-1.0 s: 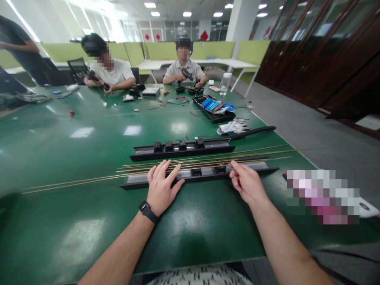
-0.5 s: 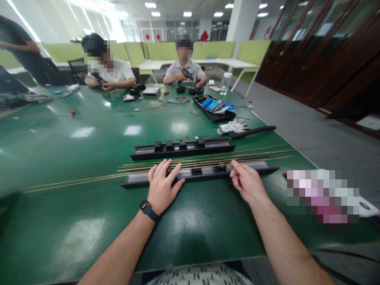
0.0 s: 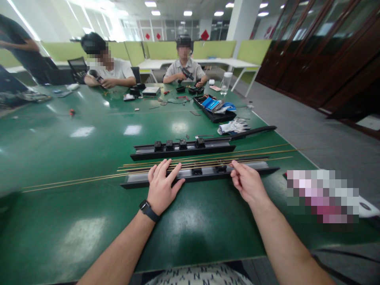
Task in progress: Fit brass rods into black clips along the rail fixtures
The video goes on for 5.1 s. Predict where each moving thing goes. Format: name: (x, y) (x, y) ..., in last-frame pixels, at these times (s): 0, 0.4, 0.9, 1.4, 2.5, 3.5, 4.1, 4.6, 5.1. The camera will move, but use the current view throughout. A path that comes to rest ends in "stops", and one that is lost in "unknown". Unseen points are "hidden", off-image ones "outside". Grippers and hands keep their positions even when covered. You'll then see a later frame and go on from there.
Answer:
long thin brass rod: (175, 169) (176, 169) (178, 169) (178, 169) (181, 168) (183, 168) stops

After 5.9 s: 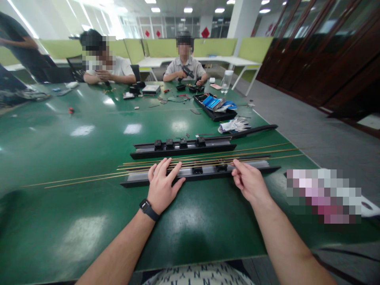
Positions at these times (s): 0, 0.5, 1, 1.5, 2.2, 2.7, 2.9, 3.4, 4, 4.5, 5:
long thin brass rod: (187, 167) (188, 166) (190, 167) (190, 167) (191, 167) (192, 166) (193, 166) (194, 166) (195, 166) stops

